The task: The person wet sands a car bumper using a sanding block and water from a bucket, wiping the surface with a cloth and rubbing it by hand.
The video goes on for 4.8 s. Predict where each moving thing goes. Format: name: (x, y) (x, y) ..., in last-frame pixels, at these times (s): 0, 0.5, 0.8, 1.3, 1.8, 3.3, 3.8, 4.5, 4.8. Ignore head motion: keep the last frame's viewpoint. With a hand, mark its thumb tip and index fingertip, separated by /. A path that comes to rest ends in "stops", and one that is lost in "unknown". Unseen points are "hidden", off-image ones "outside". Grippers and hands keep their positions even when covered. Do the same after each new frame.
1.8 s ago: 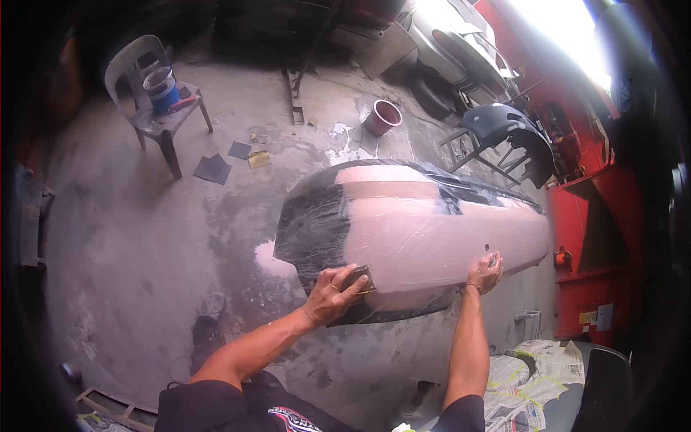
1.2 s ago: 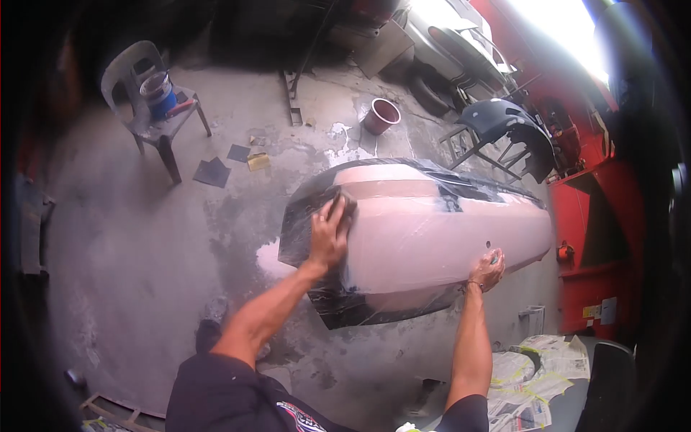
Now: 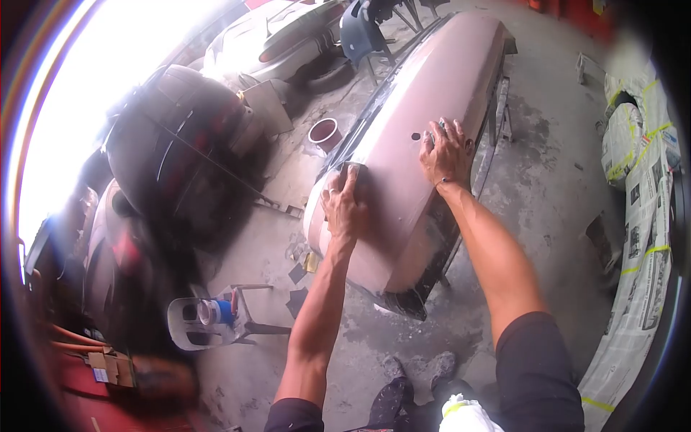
sanding block wrapped in dark sandpaper: (351, 176) (383, 203) (363, 154) (363, 174) (375, 270) (362, 165) (388, 181) (350, 183) (381, 242)
left hand: (360, 206)/(357, 176) (380, 222)/(384, 196) (367, 179)/(366, 151) (375, 202)/(371, 180) (371, 270)/(367, 246) (368, 195)/(364, 164) (397, 202)/(393, 176) (357, 206)/(355, 176) (379, 249)/(382, 225)

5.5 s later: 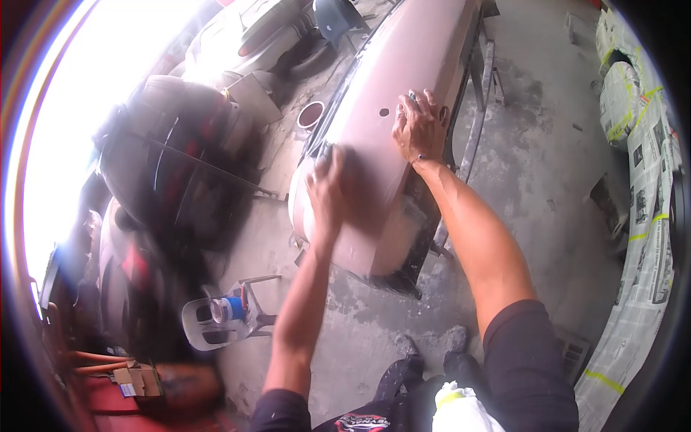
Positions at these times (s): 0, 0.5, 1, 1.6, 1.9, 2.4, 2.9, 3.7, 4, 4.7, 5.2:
sanding block wrapped in dark sandpaper: (333, 158) (333, 228) (359, 254) (344, 130) (376, 220) (351, 193) (342, 150) (363, 238) (327, 172) (338, 200) (366, 250)
left hand: (349, 184)/(341, 163) (341, 241)/(328, 213) (365, 259)/(352, 237) (358, 155)/(348, 131) (374, 223)/(374, 200) (360, 203)/(357, 180) (356, 173)/(354, 149) (365, 237)/(360, 217) (338, 198)/(331, 173) (345, 215)/(342, 192) (371, 266)/(367, 246)

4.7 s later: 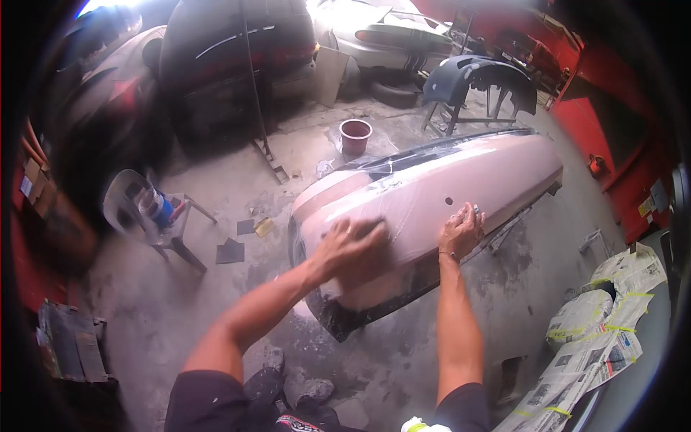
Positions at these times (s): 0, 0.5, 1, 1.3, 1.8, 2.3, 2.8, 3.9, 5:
sanding block wrapped in dark sandpaper: (373, 231) (358, 283) (284, 252) (284, 276) (290, 268) (359, 253) (465, 201) (413, 192) (361, 209)
small blue cloth: (475, 212) (473, 213) hidden hidden hidden (341, 207) (373, 164) (334, 170) (333, 170)
left hand: (365, 245)/(384, 229) (348, 297)/(366, 282) (282, 249)/(293, 252) (276, 251)/(293, 265) (293, 270)/(303, 271) (353, 210)/(351, 212) (384, 173)/(376, 168) (340, 179)/(340, 164) (338, 177)/(339, 163)
right hand: (462, 211)/(467, 204) (463, 212)/(469, 205) (264, 260)/(294, 257) (274, 268)/(285, 257) (273, 277)/(305, 260) (346, 273)/(351, 242) (455, 215)/(467, 199) (412, 212)/(408, 190) (369, 208)/(369, 191)

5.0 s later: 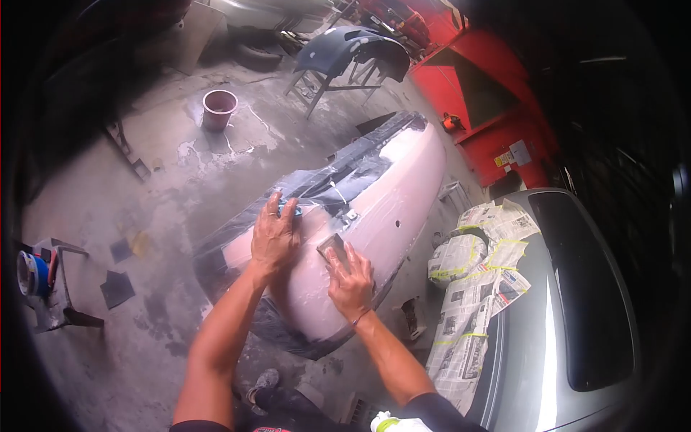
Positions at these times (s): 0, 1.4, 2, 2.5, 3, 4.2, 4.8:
sanding block wrapped in dark sandpaper: (334, 254) (361, 279) (389, 207) (417, 198) (412, 212) (330, 258) (384, 235)
right hand: (342, 251)/(340, 233) (375, 279)/(371, 262) (385, 226)/(383, 210) (407, 214)/(408, 199) (406, 227)/(409, 212) (342, 261)/(336, 240) (385, 255)/(384, 235)

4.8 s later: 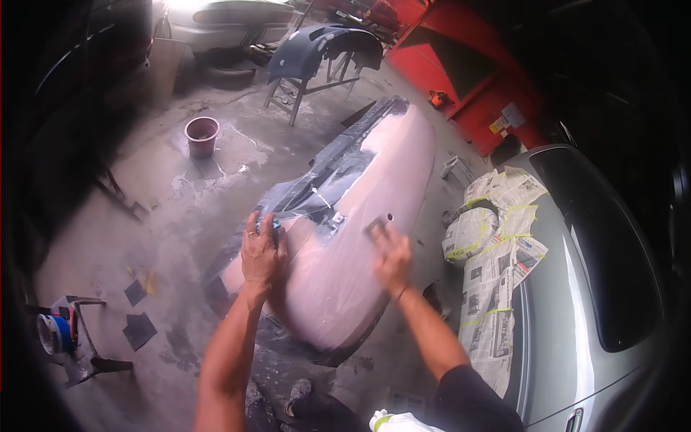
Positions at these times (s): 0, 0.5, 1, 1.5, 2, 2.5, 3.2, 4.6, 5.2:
sanding block wrapped in dark sandpaper: (377, 232) (388, 226) (390, 204) (377, 214) (336, 233) (348, 209) (339, 221) (366, 296) (402, 229)
small blue cloth: (268, 226) (268, 226) (267, 223) (267, 225) (266, 220) (265, 222) (262, 222) (249, 238) (250, 238)
left hand: (281, 231)/(270, 215) (281, 228)/(270, 213) (279, 229)/(269, 214) (280, 229)/(269, 214) (274, 233)/(270, 215) (273, 232)/(268, 212) (270, 230)/(264, 212) (256, 240)/(243, 228) (260, 245)/(248, 234)
right hand: (382, 252)/(375, 232) (389, 243)/(386, 227) (387, 225)/(385, 207) (374, 234)/(372, 214) (340, 258)/(330, 239) (342, 232)/(341, 209) (335, 241)/(326, 221) (361, 308)/(359, 293) (397, 242)/(406, 231)

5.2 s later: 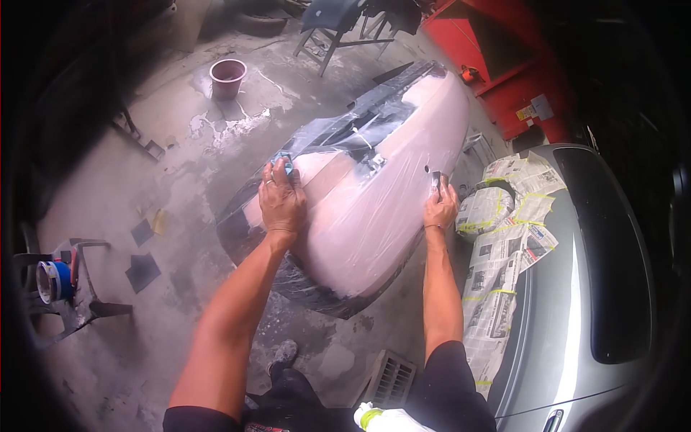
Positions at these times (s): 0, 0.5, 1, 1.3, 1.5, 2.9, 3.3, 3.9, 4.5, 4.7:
sanding block wrapped in dark sandpaper: (437, 184) (415, 150) (410, 143) (386, 160) (385, 159) (405, 155) (383, 143) (339, 238) (364, 253) (439, 156)
right hand: (431, 196)/(440, 186) (414, 173)/(412, 151) (405, 163)/(405, 144) (381, 176)/(381, 157) (384, 182)/(382, 160) (397, 181)/(395, 161) (381, 155)/(382, 136) (348, 249)/(338, 224) (381, 257)/(371, 235) (433, 167)/(438, 151)

